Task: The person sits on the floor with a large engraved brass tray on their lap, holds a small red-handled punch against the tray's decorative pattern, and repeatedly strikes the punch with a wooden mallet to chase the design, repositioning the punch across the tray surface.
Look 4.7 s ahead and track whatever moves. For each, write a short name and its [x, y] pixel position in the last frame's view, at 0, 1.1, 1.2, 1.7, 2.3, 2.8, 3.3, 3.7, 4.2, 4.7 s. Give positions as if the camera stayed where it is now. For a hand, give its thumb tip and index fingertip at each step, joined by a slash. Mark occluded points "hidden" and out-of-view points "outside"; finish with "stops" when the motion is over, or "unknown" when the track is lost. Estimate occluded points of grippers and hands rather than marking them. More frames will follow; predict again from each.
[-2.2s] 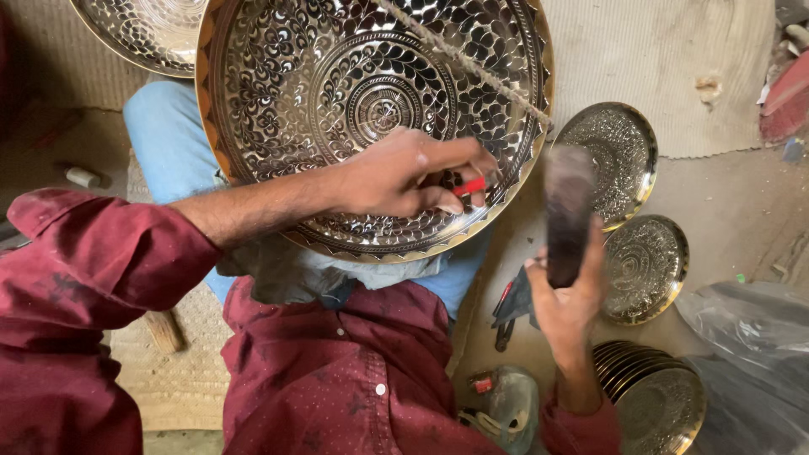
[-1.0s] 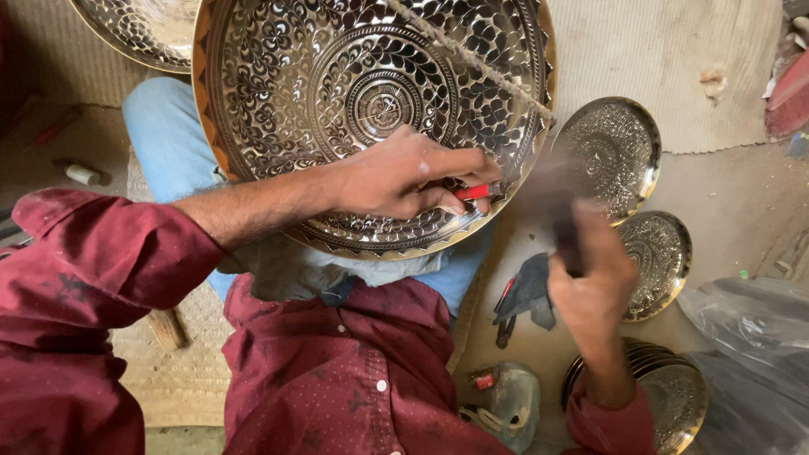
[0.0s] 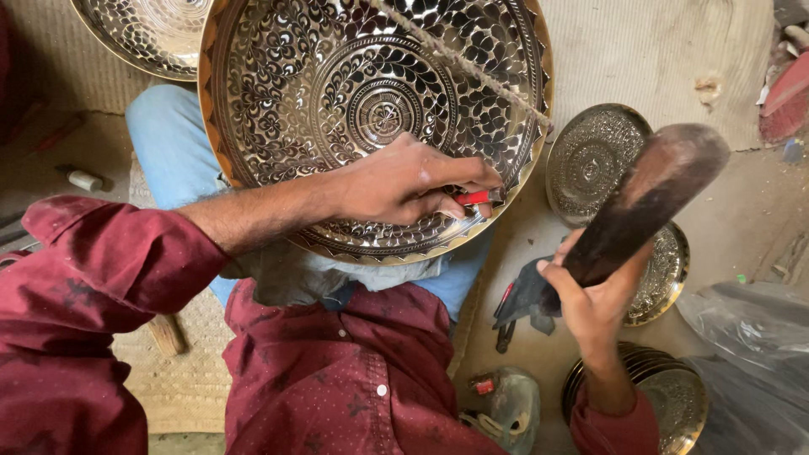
small red-handled punch: [471, 197] [468, 170] [469, 174] [468, 192] [470, 189] [472, 192] [473, 193] [474, 193] [475, 185] [451, 209]
dark wooden mallet: [636, 212] [547, 274] [539, 254] [625, 265] [556, 221] [622, 222] [540, 219] [543, 219] [542, 208] [530, 255]
left hand: [464, 208]/[497, 182] [469, 188]/[501, 156] [462, 200]/[494, 153] [447, 192]/[495, 180] [460, 206]/[499, 176] [460, 206]/[497, 180] [463, 204]/[488, 184] [464, 205]/[493, 184] [467, 205]/[498, 174] [435, 224]/[481, 198]
right hand: [544, 258]/[615, 211] [477, 257]/[542, 246] [464, 259]/[520, 235] [536, 277]/[623, 264] [537, 269]/[585, 232] [536, 261]/[609, 218] [562, 254]/[580, 218] [564, 259]/[582, 223] [549, 248]/[577, 211] [466, 274]/[524, 255]

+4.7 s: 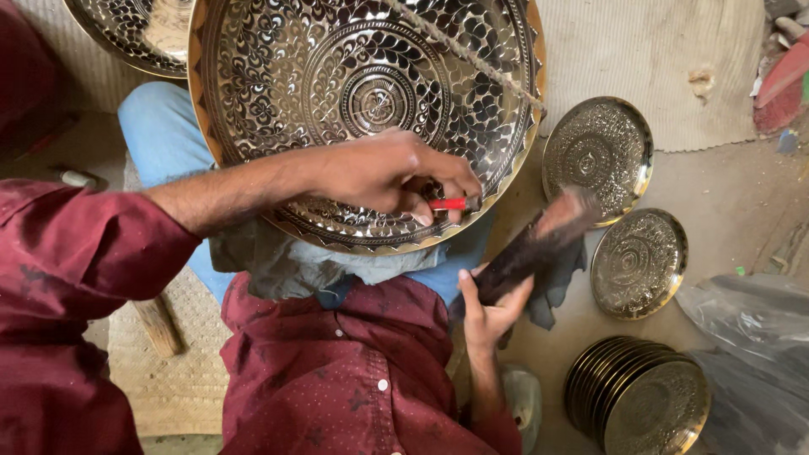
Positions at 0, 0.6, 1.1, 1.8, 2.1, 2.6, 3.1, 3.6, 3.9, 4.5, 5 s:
small red-handled punch: [447, 203] [451, 210] [451, 220] [453, 206] [455, 208] [454, 208] [453, 209] [453, 212] [440, 185] [441, 207] [443, 195]
dark wooden mallet: [528, 250] [652, 322] [559, 257] [521, 225] [589, 230] [548, 222] [543, 226] [581, 231] [544, 240] [653, 246] [548, 194]
left hand: [432, 219]/[477, 192] [438, 227]/[479, 202] [417, 215]/[478, 215] [432, 214]/[475, 188] [442, 216]/[473, 191] [438, 211]/[480, 189] [437, 218]/[480, 190] [427, 215]/[475, 195] [440, 211]/[457, 166] [434, 224]/[462, 183] [435, 213]/[458, 172]
right hand: [465, 271]/[523, 250] [544, 303]/[649, 313] [516, 281]/[530, 268] [526, 269]/[550, 226] [520, 268]/[571, 222] [528, 261]/[544, 237] [521, 268]/[559, 224] [518, 260]/[564, 230] [475, 253]/[543, 227] [538, 250]/[635, 232] [518, 251]/[574, 193]

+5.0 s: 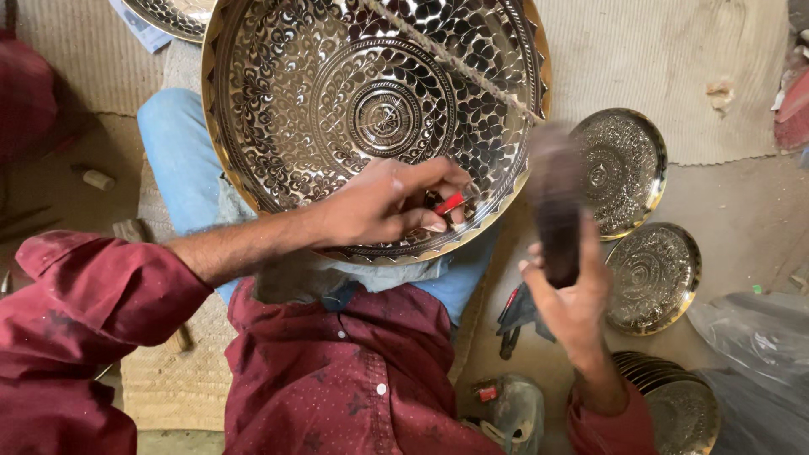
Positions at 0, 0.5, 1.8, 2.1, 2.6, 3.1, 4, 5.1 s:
small red-handled punch: [450, 203] [450, 203] [455, 204] [448, 186] [438, 172] [423, 144] [457, 239] [464, 235]
dark wooden mallet: [556, 205] [534, 206] [513, 203] [545, 197] [538, 265] [585, 257] [610, 313] [637, 293]
left hand: [441, 221]/[465, 181] [443, 220]/[465, 178] [444, 221]/[468, 180] [456, 204]/[475, 174] [429, 191]/[458, 152] [425, 154]/[438, 120] [445, 255]/[487, 233] [449, 251]/[490, 227]
right hand: [525, 261]/[584, 205] [528, 251]/[566, 200] [542, 249]/[574, 189] [529, 259]/[577, 196] [470, 270]/[524, 255] [496, 276]/[564, 254] [517, 314]/[577, 297] [544, 311]/[623, 288]

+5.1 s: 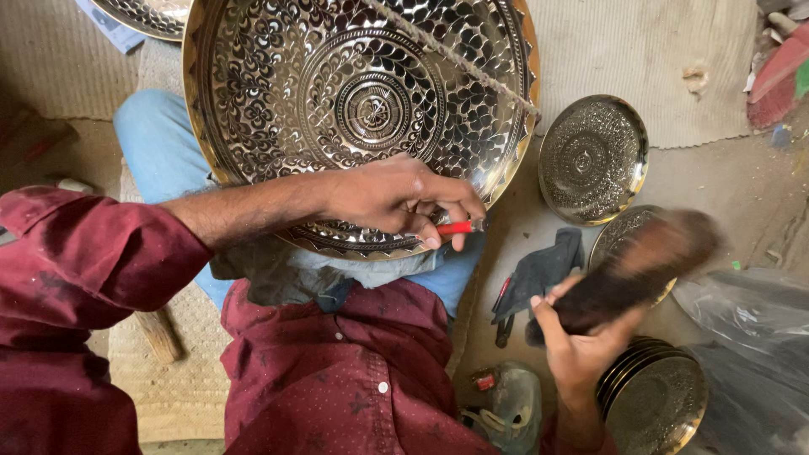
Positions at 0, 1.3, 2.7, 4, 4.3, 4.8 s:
small red-handled punch: [455, 227] [459, 227] [410, 180] [413, 196] stops
dark wooden mallet: [626, 276] [583, 242] [555, 230] [522, 126] [473, 174] [516, 134]
left hand: [442, 244]/[481, 218] [417, 214]/[476, 213] [416, 202]/[416, 160] [424, 216]/[419, 172] [418, 218]/[413, 178] [420, 215]/[417, 170]
right hand: [537, 298]/[612, 271] [536, 286]/[566, 249] [491, 256]/[525, 236] [539, 209]/[568, 115] [542, 222]/[515, 146] [544, 220]/[528, 134]

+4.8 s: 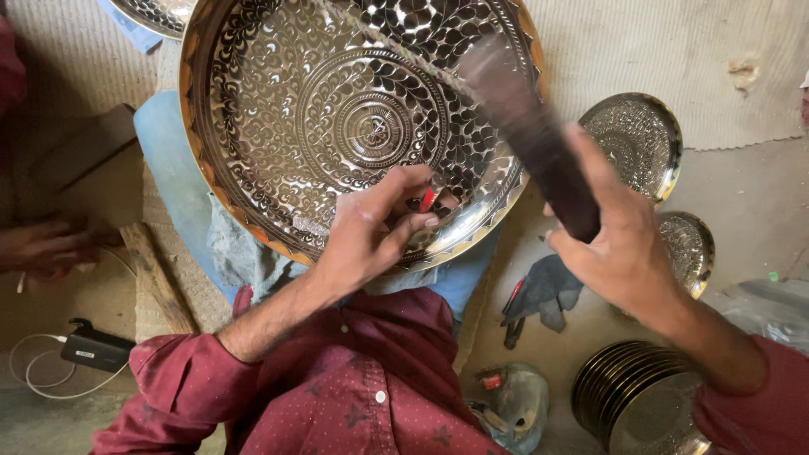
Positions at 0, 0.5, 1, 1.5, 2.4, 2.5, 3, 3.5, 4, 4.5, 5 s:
small red-handled punch: [429, 198] [433, 200] [436, 199] [448, 193] [467, 231] [468, 233] [470, 223] stops
dark wooden mallet: [533, 136] [492, 184] [540, 155] [591, 237] [690, 334] [569, 267] [633, 259] [563, 236] [629, 225] [542, 232] [580, 227]
left hand: [431, 217]/[428, 172] [431, 218]/[437, 171] [433, 219]/[435, 177] [450, 219]/[465, 175] [453, 247]/[496, 222] [455, 245]/[500, 226] [458, 241]/[493, 209] [460, 234]/[489, 208] [460, 235]/[494, 208] [456, 226]/[479, 211] [449, 227]/[493, 203]
right hand: [559, 226]/[546, 139] [562, 227]/[554, 146] [573, 226]/[566, 143] [504, 243]/[587, 215] [578, 310]/[679, 315] [564, 300]/[593, 284] [569, 292]/[670, 265] [565, 284]/[593, 246] [560, 282]/[634, 220] [581, 272]/[585, 228] [559, 278]/[605, 227]

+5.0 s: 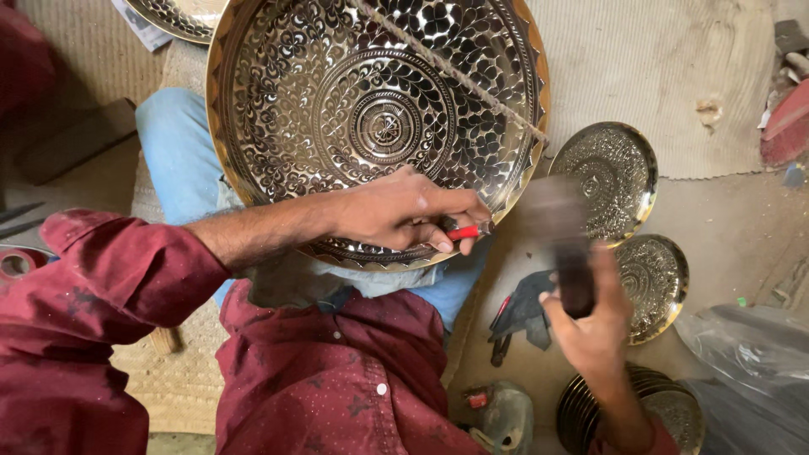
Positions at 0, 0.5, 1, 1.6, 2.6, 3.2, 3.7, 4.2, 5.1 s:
small red-handled punch: [463, 233] [456, 211] [437, 208] [442, 214] [444, 207] [444, 208] [445, 209] [445, 205] [438, 199]
dark wooden mallet: [565, 246] [551, 243] [536, 234] [507, 210] [510, 196] [505, 201] [574, 174] [680, 217] [496, 186]
left hand: [441, 239]/[485, 216] [456, 226]/[479, 193] [433, 233]/[459, 182] [436, 239]/[463, 193] [437, 229]/[458, 183] [427, 221]/[461, 185] [424, 220]/[460, 184] [425, 217]/[460, 183] [432, 215]/[451, 180]
right hand: [545, 295]/[588, 247] [512, 291]/[573, 238] [474, 263]/[515, 243] [541, 264]/[572, 224] [543, 253]/[575, 182] [544, 254]/[575, 182] [545, 252]/[586, 173] [569, 232]/[643, 209] [548, 233]/[567, 168]

